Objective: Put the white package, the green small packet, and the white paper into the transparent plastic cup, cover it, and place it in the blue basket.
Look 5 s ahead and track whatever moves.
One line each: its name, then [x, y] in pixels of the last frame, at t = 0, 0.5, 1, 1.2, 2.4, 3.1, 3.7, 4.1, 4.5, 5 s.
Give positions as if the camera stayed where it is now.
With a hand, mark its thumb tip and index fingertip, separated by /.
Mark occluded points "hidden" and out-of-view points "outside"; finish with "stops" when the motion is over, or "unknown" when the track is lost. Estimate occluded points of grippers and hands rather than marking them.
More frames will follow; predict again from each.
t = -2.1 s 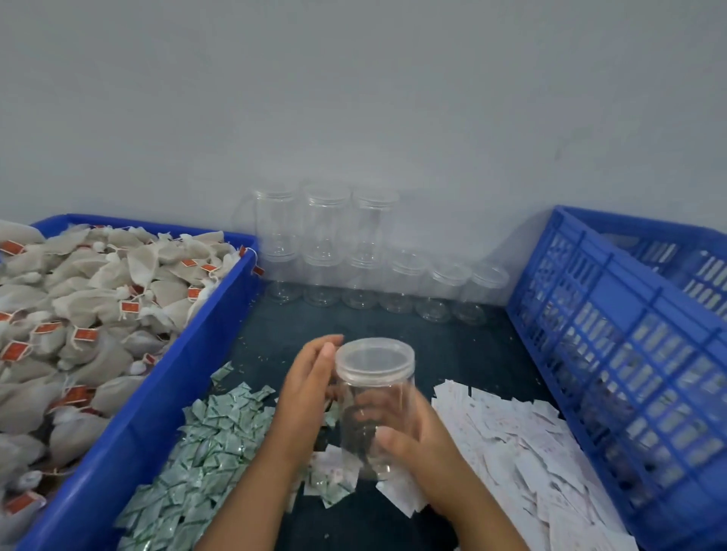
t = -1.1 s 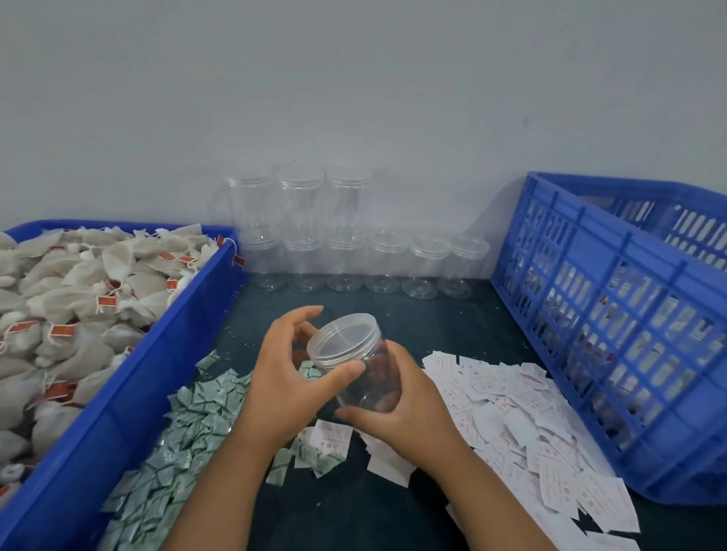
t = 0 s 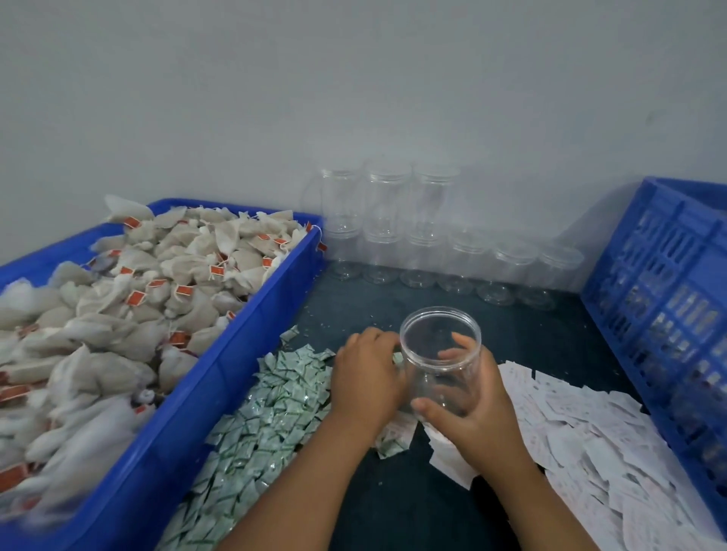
clear plastic jar: [441, 366] [440, 372] [428, 375] [434, 371] [431, 368] [430, 373] [423, 375] [444, 366] [442, 362] [423, 373]
clear round lid: [411, 381] [399, 396] [399, 396] [399, 396] hidden hidden hidden hidden hidden hidden
white tea bag: hidden hidden hidden hidden [355, 336] [408, 334] [432, 407] [448, 401] [447, 396] [435, 407]
white tea bag: hidden hidden hidden hidden hidden hidden [425, 336] [439, 377] [439, 373] [425, 385]
white tea bag: hidden hidden hidden hidden [378, 384] [378, 384] [378, 384] [378, 384] [374, 355] [421, 351]
left hand: [412, 352]/[399, 347] [282, 236]/[289, 251] [237, 288]/[241, 286] [240, 285]/[233, 288] [374, 323]/[365, 339] [437, 317]/[429, 310] [447, 328]/[445, 276] [391, 298]/[395, 307] [367, 344]/[367, 352] [419, 323]/[409, 322]
right hand: [411, 396]/[448, 333] [414, 413]/[443, 339] [408, 420]/[434, 345] [409, 410]/[434, 348] [407, 404]/[435, 347] [401, 411]/[430, 347] [398, 411]/[427, 349] [417, 396]/[453, 335] [416, 395]/[449, 339] [394, 412]/[426, 348]

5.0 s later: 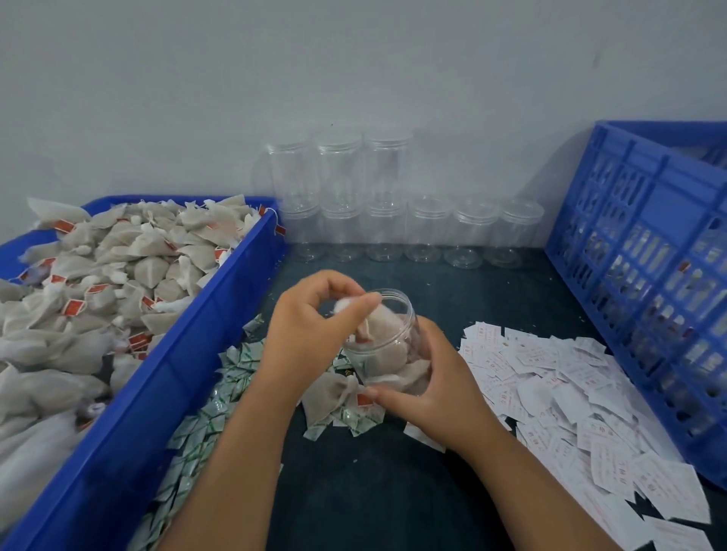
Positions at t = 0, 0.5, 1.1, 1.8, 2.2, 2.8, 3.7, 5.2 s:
clear plastic jar: [386, 344] [402, 332] [391, 344] [390, 346] [385, 349] [389, 345] [387, 347] [464, 311]
white tea bag: [401, 377] [424, 363] hidden hidden hidden hidden hidden hidden
white tea bag: [370, 322] [396, 343] hidden hidden hidden hidden hidden hidden
white tea bag: [325, 396] [329, 392] [390, 353] [386, 355] [383, 361] [391, 357] [393, 368] hidden
white tea bag: hidden hidden hidden hidden hidden [291, 212] [388, 331] [459, 307]
left hand: [374, 294]/[364, 294] [343, 386]/[328, 379] [363, 284]/[360, 281] [186, 287]/[196, 284] [208, 279]/[213, 287] [291, 224]/[297, 207] [277, 391]/[283, 360] [380, 281]/[372, 297]
right hand: [359, 388]/[388, 319] [378, 372]/[408, 306] [365, 388]/[393, 315] [370, 394]/[393, 317] [365, 395]/[390, 322] [367, 391]/[391, 319] [366, 392]/[388, 322] [436, 334]/[467, 284]

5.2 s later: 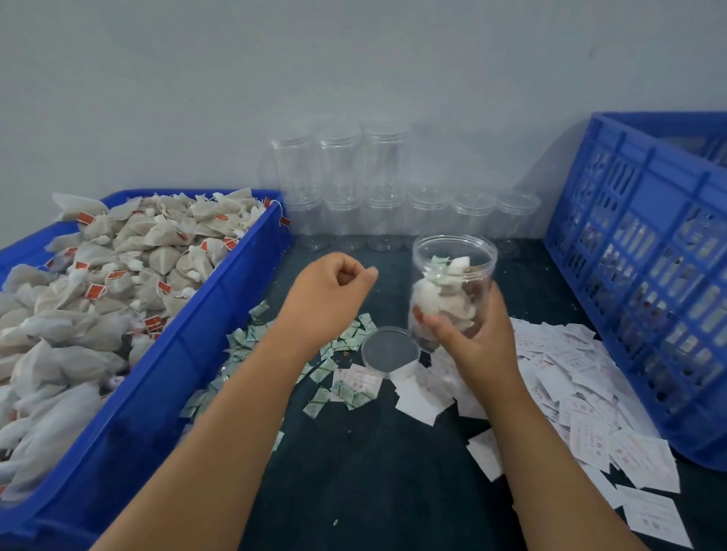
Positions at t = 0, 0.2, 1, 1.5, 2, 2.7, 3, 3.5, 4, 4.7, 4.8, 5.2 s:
clear plastic jar: [449, 293] [488, 277] [489, 279] [484, 281] [480, 280] [400, 317] [402, 313] [432, 297] [378, 326] [386, 328] [386, 329] [392, 358]
clear round lid: [390, 350] [390, 350] [390, 350] [390, 350] [390, 350] [390, 350] [390, 350] [393, 339] [348, 268] [365, 293] [365, 294] [365, 308]
white tea bag: [444, 290] [477, 282] [477, 281] [473, 283] [468, 281] [401, 305] [405, 302] [432, 286] [372, 318] hidden hidden hidden
small green packet: [438, 268] [489, 256] [488, 259] [481, 259] [476, 262] hidden hidden hidden hidden hidden hidden hidden
white printed paper slip: [423, 386] [423, 386] [440, 396] [435, 373] [431, 350] [387, 298] [410, 322] [440, 306] [390, 336] [392, 339] [389, 338] [392, 348]
left hand: [373, 266]/[366, 281] [425, 346]/[428, 339] [476, 440]/[476, 397] [467, 386]/[468, 388] [453, 355]/[409, 357] [378, 280]/[399, 273] [348, 265]/[384, 264] [415, 361]/[392, 328] [352, 266]/[360, 248] [406, 297]/[392, 277] [401, 291]/[390, 279] [392, 300]/[399, 304]
right hand: [422, 314]/[452, 269] [465, 289]/[497, 259] [466, 283]/[495, 259] [461, 285]/[489, 261] [457, 285]/[485, 259] [380, 351]/[399, 292] [384, 350]/[403, 291] [409, 324]/[435, 273] [367, 367]/[384, 306] [360, 367]/[384, 303] [360, 367]/[385, 299] [373, 371]/[377, 326]

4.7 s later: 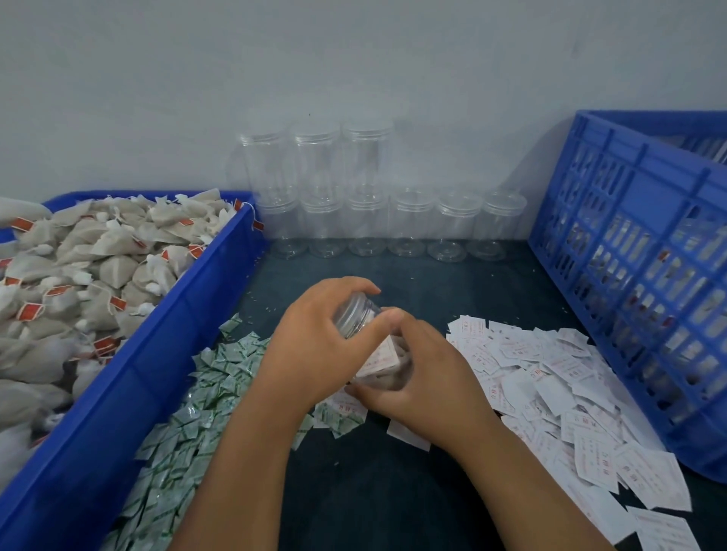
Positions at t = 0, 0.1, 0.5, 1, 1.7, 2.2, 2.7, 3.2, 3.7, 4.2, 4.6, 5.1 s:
clear plastic jar: [375, 344] [374, 345] [382, 379] [375, 341] [375, 363] [376, 334] [365, 354] [376, 336] [379, 338] [391, 348] [397, 327] [505, 239]
clear round lid: [353, 312] [353, 314] [354, 332] [346, 305] [350, 305] [353, 301] [341, 330] [359, 297] [362, 301] [392, 280] [404, 283] [574, 159]
white printed paper slip: [382, 358] [378, 357] [382, 368] [375, 354] [386, 350] [390, 336] [376, 344] [387, 338] [398, 333] hidden hidden hidden
left hand: [398, 311]/[380, 287] [392, 304]/[378, 289] [382, 315]/[390, 318] [382, 308]/[380, 275] [385, 323]/[357, 256] [387, 313]/[372, 275] [360, 282]/[376, 287] [352, 278]/[349, 257] [398, 307]/[359, 257] [387, 306]/[374, 258] [381, 307]/[373, 259] [397, 289]/[415, 286]
right hand: [347, 391]/[371, 316] [346, 390]/[372, 311] [362, 396]/[364, 342] [349, 386]/[371, 311] [368, 379]/[361, 331] [347, 379]/[373, 306] [333, 398]/[354, 323] [353, 370]/[373, 305] [352, 380]/[377, 313] [377, 343]/[375, 310] [370, 327]/[401, 269] [497, 246]/[511, 159]

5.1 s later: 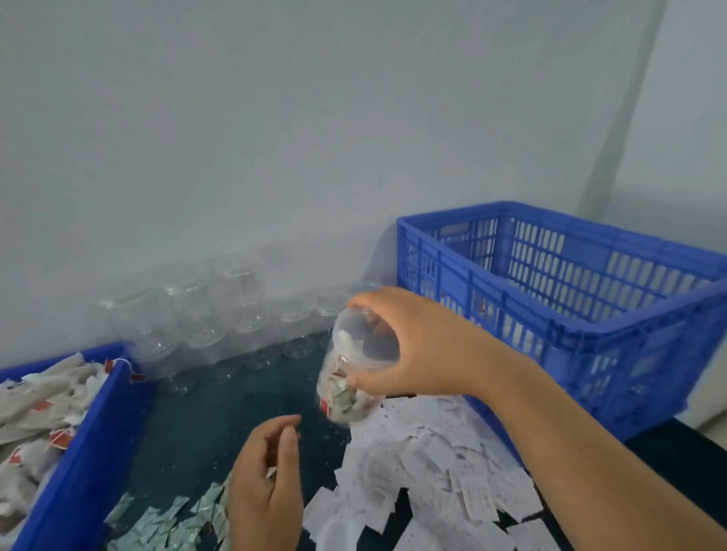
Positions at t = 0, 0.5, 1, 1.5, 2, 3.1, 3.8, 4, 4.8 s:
clear plastic jar: [354, 369] [514, 225] [567, 304] [557, 317] hidden hidden hidden hidden hidden
clear round lid: [366, 336] [542, 188] hidden hidden hidden hidden hidden hidden hidden
small green packet: [342, 394] [498, 239] hidden hidden hidden hidden hidden hidden hidden
clear plastic jar: [240, 295] [240, 295] [240, 295] [240, 295] [240, 295] [240, 295] [246, 282] [246, 291] [266, 522]
clear round lid: [233, 265] [233, 265] [233, 265] [233, 265] [233, 265] [233, 265] [236, 252] [229, 255] [250, 484]
left hand: [289, 424]/[304, 416] [578, 352]/[542, 296] [591, 340]/[566, 323] [587, 341]/[567, 321] [588, 342]/[564, 320] [274, 441]/[258, 483] [260, 443]/[251, 484] [259, 442]/[252, 483] [229, 464]/[240, 404]
right hand: [348, 382]/[345, 305] [512, 216]/[524, 180] [552, 315]/[558, 282] [539, 326]/[522, 305] [503, 268]/[495, 253] [260, 347]/[281, 307] [221, 291]/[259, 257] [219, 307]/[254, 263] outside/[243, 476]

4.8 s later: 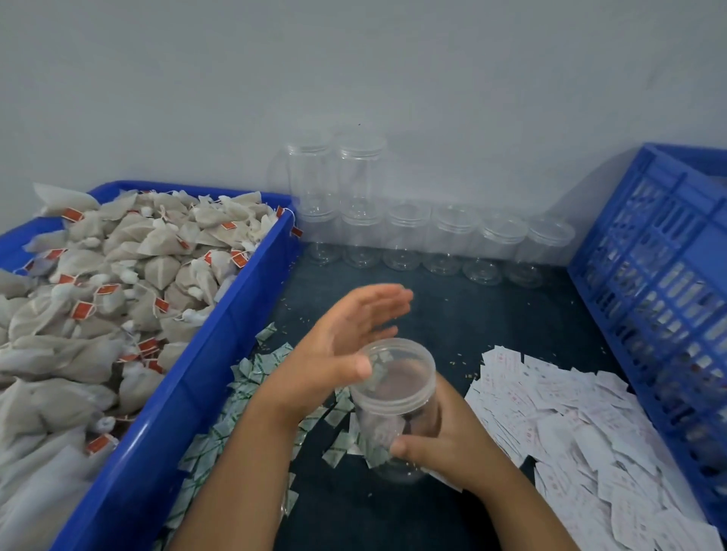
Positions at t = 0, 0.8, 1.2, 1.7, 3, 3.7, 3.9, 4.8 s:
clear plastic jar: [396, 415] [439, 358] [417, 372] [486, 352] [434, 376] [424, 379] [414, 383] [429, 381]
clear round lid: [393, 374] [427, 339] [399, 360] [399, 364] [398, 397] [398, 397] hidden hidden
bunch of white tea bags: hidden hidden hidden hidden hidden [276, 232] [377, 282] [424, 344]
left hand: [394, 348]/[399, 292] [442, 389]/[424, 304] [423, 369]/[413, 324] [380, 342]/[386, 330] [208, 300]/[228, 298] [262, 213]/[287, 217] [361, 264]/[383, 271] [400, 324]/[428, 320]
right hand: [373, 436]/[379, 361] [402, 386]/[448, 325] [390, 398]/[420, 332] [455, 363]/[500, 321] [409, 409]/[431, 346] [397, 413]/[422, 345] [387, 421]/[415, 346] [395, 415]/[425, 343]

